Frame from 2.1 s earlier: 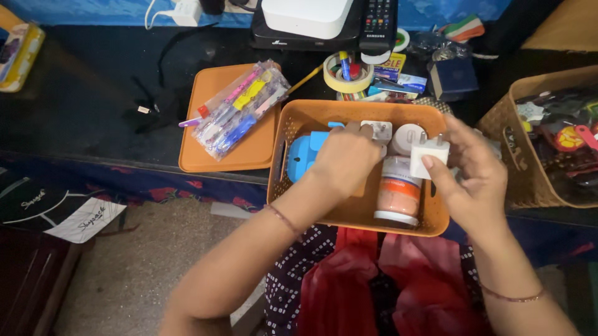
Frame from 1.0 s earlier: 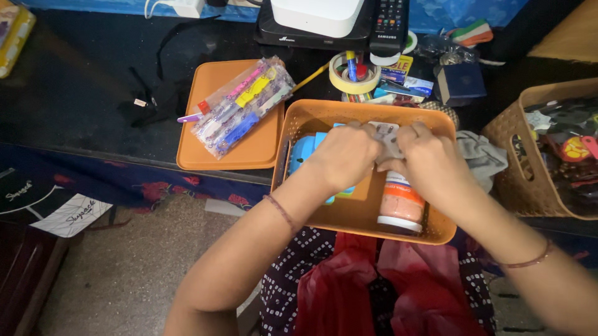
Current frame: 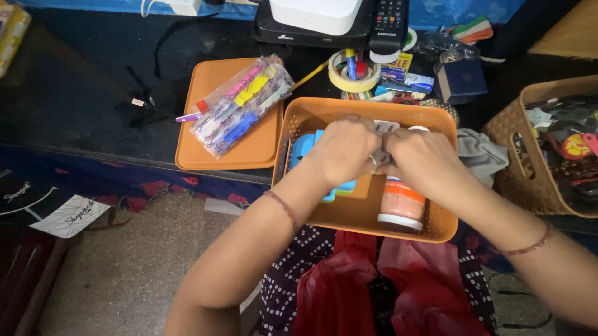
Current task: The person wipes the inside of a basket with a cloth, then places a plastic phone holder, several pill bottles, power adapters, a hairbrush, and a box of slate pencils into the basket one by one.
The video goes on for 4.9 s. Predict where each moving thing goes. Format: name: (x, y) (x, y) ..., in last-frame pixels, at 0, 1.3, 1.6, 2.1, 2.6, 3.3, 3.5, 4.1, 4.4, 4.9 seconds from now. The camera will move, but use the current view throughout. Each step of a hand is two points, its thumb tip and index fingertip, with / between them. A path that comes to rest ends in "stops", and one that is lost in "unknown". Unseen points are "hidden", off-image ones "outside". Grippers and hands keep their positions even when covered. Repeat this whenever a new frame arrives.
dark blue box: (462, 80) (447, 92) (373, 191) (367, 189) (371, 189) (373, 192) (369, 193) (359, 194) (311, 197) (300, 199)
left hand: (368, 162)/(365, 151) (370, 147)/(369, 140) (364, 134)/(361, 128) (362, 130)/(363, 125) (301, 138)/(306, 118) (293, 173)/(283, 151) (292, 172)/(284, 151) (273, 171)/(274, 145) (257, 179)/(265, 141) (261, 178)/(266, 144)
right hand: (381, 173)/(395, 151) (433, 117)/(471, 71) (381, 221)/(370, 185) (383, 217)/(371, 180) (374, 209)/(373, 173) (379, 221)/(373, 165) (382, 219)/(362, 175) (398, 217)/(358, 193) (345, 211)/(304, 215) (327, 207)/(286, 213)

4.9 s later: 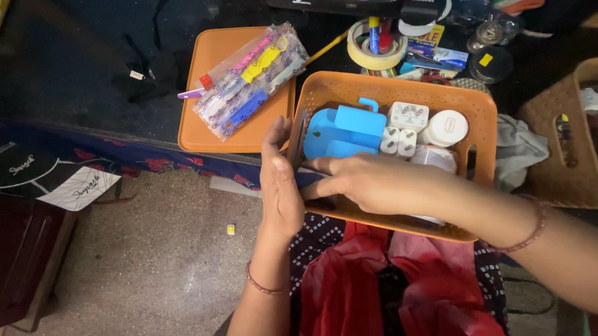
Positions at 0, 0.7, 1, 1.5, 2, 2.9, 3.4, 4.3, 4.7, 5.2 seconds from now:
dark blue box: (316, 182) (320, 194) (318, 190) (368, 200) (341, 199) (319, 193) (319, 193) (323, 197) stops
round black container with yellow sticker: (491, 63) (491, 63) (491, 63) (491, 63) (491, 63) (491, 63) (491, 63) (488, 59) (508, 54) (359, 111)
left hand: (276, 160)/(280, 121) (274, 160)/(279, 119) (271, 157)/(279, 120) (277, 157)/(281, 121) (278, 155)/(280, 119) (280, 153)/(284, 121) (275, 151)/(279, 121) (293, 153)/(301, 129) stops
right hand: (345, 192)/(301, 197) (330, 201)/(317, 186) (323, 208)/(302, 174) (390, 217)/(380, 194) (368, 212)/(377, 196) (341, 194)/(340, 187) (347, 200)/(347, 192) (474, 68)/(501, 35) (484, 73)/(528, 37) (360, 137)/(343, 87)

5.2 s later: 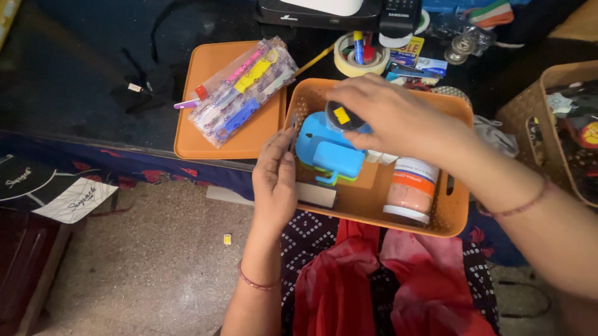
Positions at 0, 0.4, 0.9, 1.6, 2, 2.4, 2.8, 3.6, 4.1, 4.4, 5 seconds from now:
orange plastic basket: (377, 156) (376, 157) (374, 156) (374, 154) (373, 154) (388, 163) (410, 181) (407, 155) (404, 152) (406, 150) (408, 148)
white power adapter: (388, 158) hidden hidden hidden hidden (403, 148) (419, 160) (428, 132) stops
dark blue box: (316, 195) (316, 195) (316, 195) (316, 195) (316, 195) (326, 202) (351, 224) (357, 192) stops
round black container with yellow sticker: (345, 115) (309, 123) (309, 123) (308, 125) (313, 122) (321, 130) (336, 148) (344, 122) stops
clear plastic packet with black contents: (462, 35) (462, 35) (462, 35) (462, 35) (462, 35) (462, 35) (462, 35) (462, 35) (462, 35) (462, 35) (437, 18)
left hand: (289, 155)/(293, 133) (289, 152)/(290, 131) (286, 155)/(282, 129) (286, 154)/(281, 127) (282, 160)/(289, 132) (295, 179)/(300, 143) (332, 202)/(315, 159) (332, 170)/(319, 131) (333, 166)/(319, 129) stops
right hand: (347, 138)/(330, 93) (309, 144)/(301, 105) (309, 143)/(301, 105) (306, 152)/(312, 132) (346, 172)/(331, 141) (440, 89)/(442, 70) (448, 120)/(441, 102) (451, 95)/(443, 78) (454, 86)/(450, 82) (453, 71)/(450, 70) (443, 24)/(434, 6)

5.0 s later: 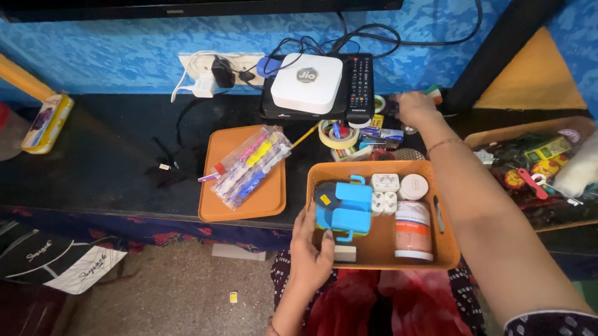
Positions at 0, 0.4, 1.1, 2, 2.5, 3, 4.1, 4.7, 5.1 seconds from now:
clear plastic packet with black contents: (396, 108) (430, 100) (381, 243) (426, 233) (436, 228) stops
small round metal piece: (404, 129) (404, 129) (404, 129) (404, 129) (404, 129) (404, 129) (404, 129) (408, 137) (410, 141)
right hand: (401, 112)/(392, 100) (440, 95)/(436, 68) (380, 239)/(389, 218) (418, 219)/(423, 204) (439, 254)/(437, 206) (439, 264)/(431, 212) (431, 205)/(430, 175) (401, 144)/(395, 129) (407, 150)/(406, 134)

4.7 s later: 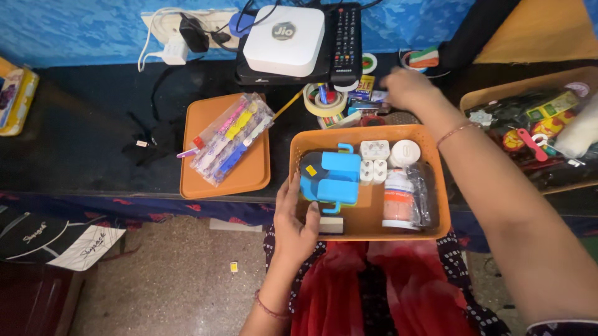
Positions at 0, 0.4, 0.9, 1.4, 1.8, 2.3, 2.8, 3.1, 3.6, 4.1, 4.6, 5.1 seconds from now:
small round metal piece: (389, 94) (395, 99) (365, 223) (362, 222) (355, 218) stops
black keychain light with yellow square: (471, 132) (471, 132) (471, 132) (471, 132) (471, 132) (471, 132) hidden hidden hidden (403, 194) (369, 199) (368, 210)
right hand: (388, 104)/(382, 88) (392, 109)/(391, 91) (375, 236)/(354, 220) (376, 230)/(371, 217) (375, 222)/(375, 218) (490, 151)/(482, 135) (490, 141)/(481, 134) (502, 138)/(497, 131) (507, 147)/(514, 125) (429, 198)/(408, 189) (399, 212)/(387, 200) (384, 225)/(384, 218)

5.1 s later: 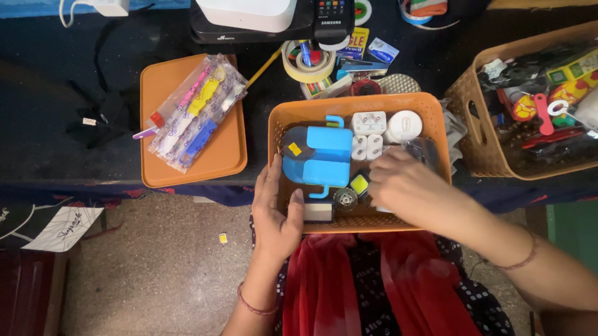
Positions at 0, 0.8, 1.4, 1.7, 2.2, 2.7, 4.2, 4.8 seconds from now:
orange plastic basket: (359, 163) (359, 165) (370, 181) (373, 185) (375, 185) (372, 187) stops
white power adapter: (375, 147) (375, 147) (381, 152) (383, 157) stops
dark blue box: (318, 212) (318, 212) (329, 224) (328, 227) stops
round black container with yellow sticker: (297, 145) (297, 145) (304, 165) stops
clear plastic packet with black contents: (422, 153) (422, 153) (429, 167) (431, 173) (428, 180) stops
small round metal piece: (346, 199) (346, 199) (361, 206) (359, 209) (356, 215) stops
black keychain light with yellow square: (360, 185) (363, 176) (373, 179) (375, 182) (373, 188) (373, 188) hidden hidden
red and yellowish tape dispenser: (365, 89) (365, 89) (365, 89) (365, 89) (365, 89) (354, 89) (381, 203) (379, 207)
left hand: (296, 193)/(277, 156) (295, 195)/(275, 157) (298, 244)/(290, 194) (300, 236)/(291, 190) (298, 234)/(291, 182) (297, 235)/(289, 180) (293, 226)/(288, 173) (292, 228)/(288, 172)
right hand: (377, 201)/(378, 194) (377, 200)/(371, 190) (424, 195)/(442, 146) (431, 197)/(440, 156) (434, 145)/(438, 103) (353, 117)/(359, 91) (383, 228)/(387, 206) (400, 233)/(385, 196)

